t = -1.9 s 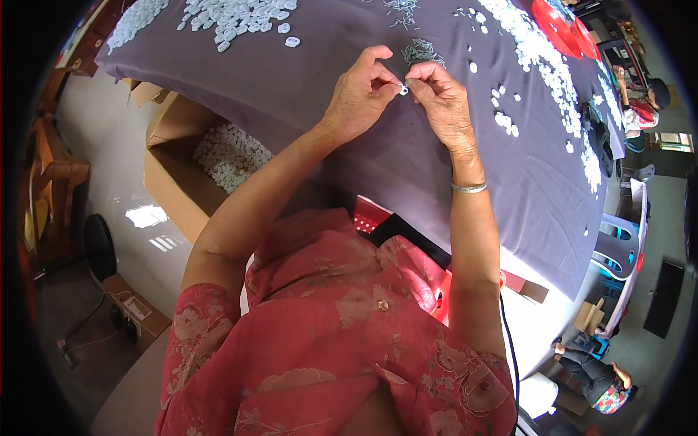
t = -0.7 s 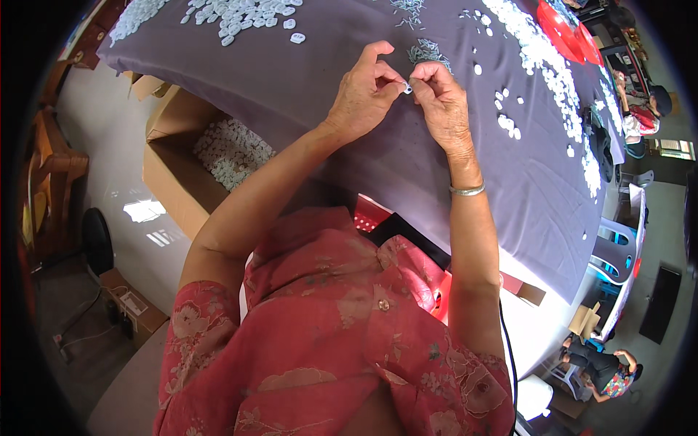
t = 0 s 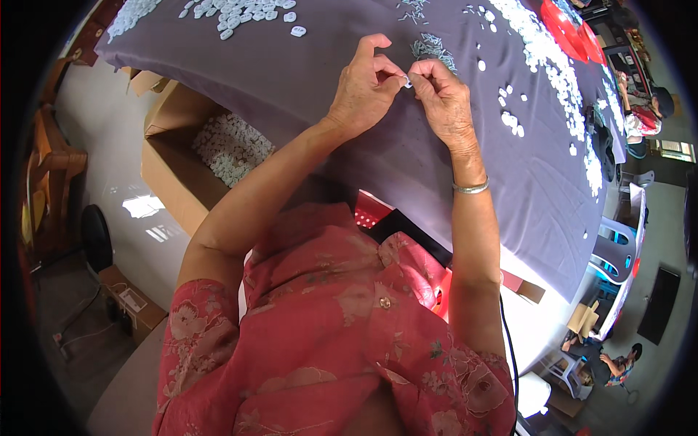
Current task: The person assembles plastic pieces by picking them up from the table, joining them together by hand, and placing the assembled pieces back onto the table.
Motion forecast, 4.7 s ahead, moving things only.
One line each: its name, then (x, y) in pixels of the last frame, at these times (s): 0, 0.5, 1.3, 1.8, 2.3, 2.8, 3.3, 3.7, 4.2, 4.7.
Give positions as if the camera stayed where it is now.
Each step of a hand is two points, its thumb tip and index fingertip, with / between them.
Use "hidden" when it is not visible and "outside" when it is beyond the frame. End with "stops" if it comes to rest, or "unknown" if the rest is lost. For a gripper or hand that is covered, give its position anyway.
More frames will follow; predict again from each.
white oval plastic shell: (520, 131) (520, 131) (520, 131) (517, 129) (521, 119) (427, 69) (423, 71) stops
left hand: (402, 79)/(388, 46) (400, 77)/(388, 49) (395, 75)/(395, 56) (400, 78)/(407, 67) (405, 80)/(410, 65) (405, 80)/(407, 59) (406, 79)/(399, 50) stops
right hand: (416, 74)/(415, 77) (419, 74)/(413, 71) (530, 105)/(529, 103) (519, 129)/(521, 125) (518, 120)/(520, 118) (431, 72)/(430, 65) stops

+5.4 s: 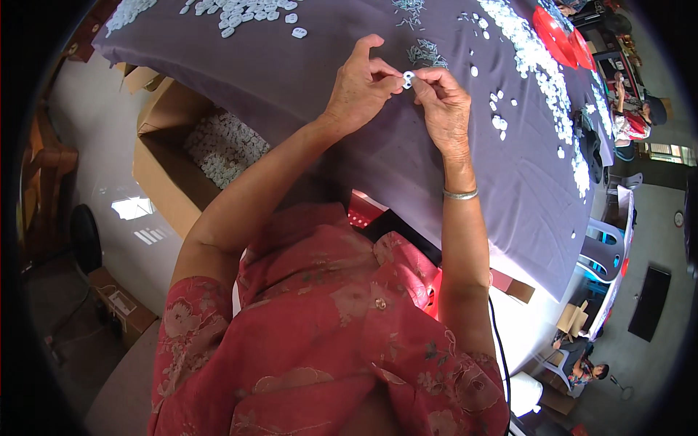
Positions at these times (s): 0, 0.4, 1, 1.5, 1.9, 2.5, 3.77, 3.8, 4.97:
white oval plastic shell: (409, 76) (411, 80) (413, 85) (410, 93) (407, 93) hidden (305, 34) stops
small white plastic insert: (503, 135) (503, 135) (503, 135) (503, 135) (503, 135) (503, 135) (502, 133) (502, 133) (420, 77)
left hand: (400, 79)/(382, 45) (400, 79)/(380, 43) (403, 82)/(391, 49) (406, 84)/(405, 58) (402, 86)/(404, 61) (401, 91)/(410, 64) (394, 40)/(385, 58) (402, 46)/(390, 67) (411, 76)/(413, 66)
right hand: (415, 81)/(414, 76) (410, 85)/(413, 79) (401, 94)/(414, 78) (401, 97)/(409, 83) (398, 98)/(407, 85) (392, 103)/(409, 105) (500, 135)/(504, 131) (500, 135)/(504, 131) (427, 82)/(430, 78)

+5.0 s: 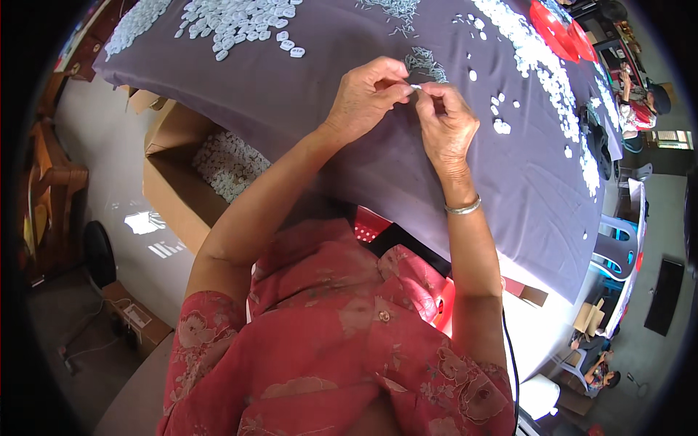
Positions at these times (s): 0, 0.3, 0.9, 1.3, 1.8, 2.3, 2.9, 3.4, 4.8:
thin grey metal pin: hidden hidden hidden hidden hidden hidden (440, 89) (426, 92) (409, 93)
left hand: (407, 87)/(408, 76) (406, 89)/(411, 80) (411, 97)/(401, 55) (409, 99)/(401, 56) (405, 94)/(406, 72) (399, 83)/(404, 78) (404, 89)/(410, 85) (406, 93)/(410, 76) (406, 97)/(396, 59)
right hand: (424, 91)/(426, 87) (418, 96)/(417, 92) (424, 98)/(423, 88) (422, 98)/(420, 96) (420, 93)/(416, 92) (478, 88)/(475, 87) (445, 94)/(451, 92) (428, 79)/(425, 78) (413, 89)/(411, 88)

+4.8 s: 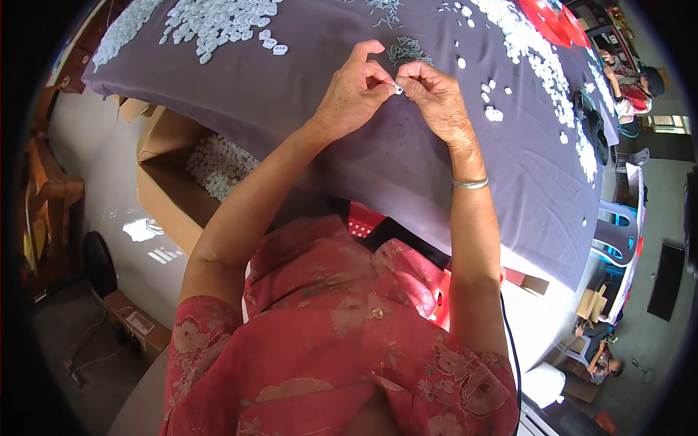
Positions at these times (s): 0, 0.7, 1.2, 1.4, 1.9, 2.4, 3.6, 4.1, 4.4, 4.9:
white oval plastic shell: (498, 116) (498, 116) (498, 116) (495, 115) (483, 114) (459, 108) (453, 107) stops
left hand: (393, 88)/(382, 50) (388, 87)/(381, 59) (389, 86)/(382, 54) (389, 87)/(383, 59) (390, 87)/(388, 72) (392, 88)/(388, 55) stops
right hand: (400, 80)/(399, 78) (401, 77)/(398, 72) (501, 111)/(502, 103) (491, 118)/(492, 108) (482, 116)/(485, 109) (465, 107)/(463, 101) (467, 111)/(463, 98) (463, 112)/(451, 101) (463, 114)/(455, 102) (457, 106)/(458, 101)

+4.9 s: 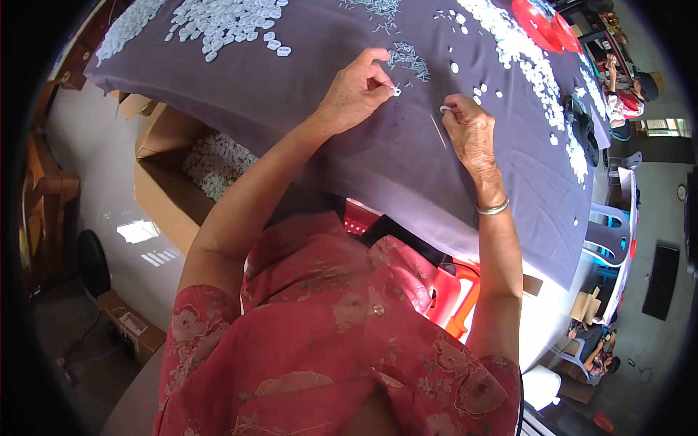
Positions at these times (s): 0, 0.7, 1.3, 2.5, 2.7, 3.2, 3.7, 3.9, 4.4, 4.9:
white oval plastic shell: (445, 109) (403, 77) (399, 80) (395, 83) (394, 87) (394, 92) (391, 100) (391, 103) (389, 103) (306, 50)
left hand: (390, 89)/(388, 60) (389, 89)/(389, 61) (388, 91)/(389, 62) (388, 87)/(382, 54) (387, 88)/(383, 55) (390, 84)/(393, 65) (387, 88)/(395, 64) (389, 92)/(399, 64) (387, 94)/(398, 65) (300, 43)/(300, 38)
right hand: (449, 109)/(450, 104) (411, 75)/(405, 71) (406, 79)/(402, 74) (395, 91)/(396, 83) (390, 99)/(395, 86) (389, 99)/(395, 87) (384, 105)/(394, 96) (381, 107)/(399, 103) (380, 110)/(397, 108) (370, 107)/(396, 106)

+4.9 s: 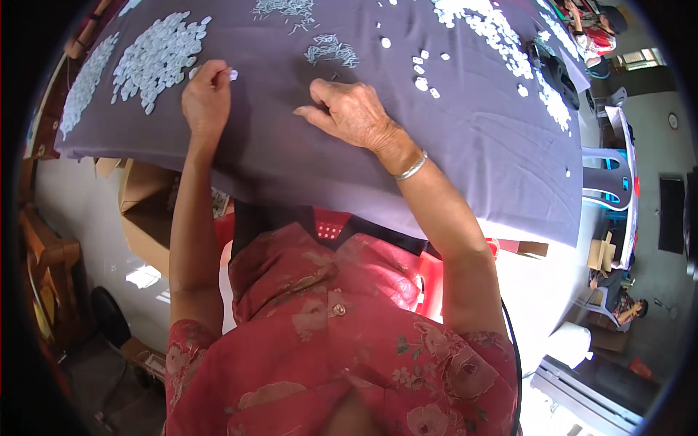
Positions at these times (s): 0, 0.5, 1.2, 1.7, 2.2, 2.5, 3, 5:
small white plastic insert: (434, 94) (434, 94) (418, 78) (315, 83) (314, 91) stops
thin grey metal pin: hidden hidden hidden hidden hidden hidden (346, 71) (316, 80)
left hand: (226, 69)/(224, 63) (277, 71)/(273, 62) (296, 66)/(290, 95) (316, 87)/(308, 56) (312, 90)/(308, 60) (309, 85)/(298, 57) stops
right hand: (303, 110)/(328, 102) (434, 70)/(433, 65) (417, 86)/(419, 83) (329, 79)/(322, 76) (329, 87)/(323, 76) (384, 57)/(381, 55) (354, 68)/(353, 64) (320, 74)/(316, 77)

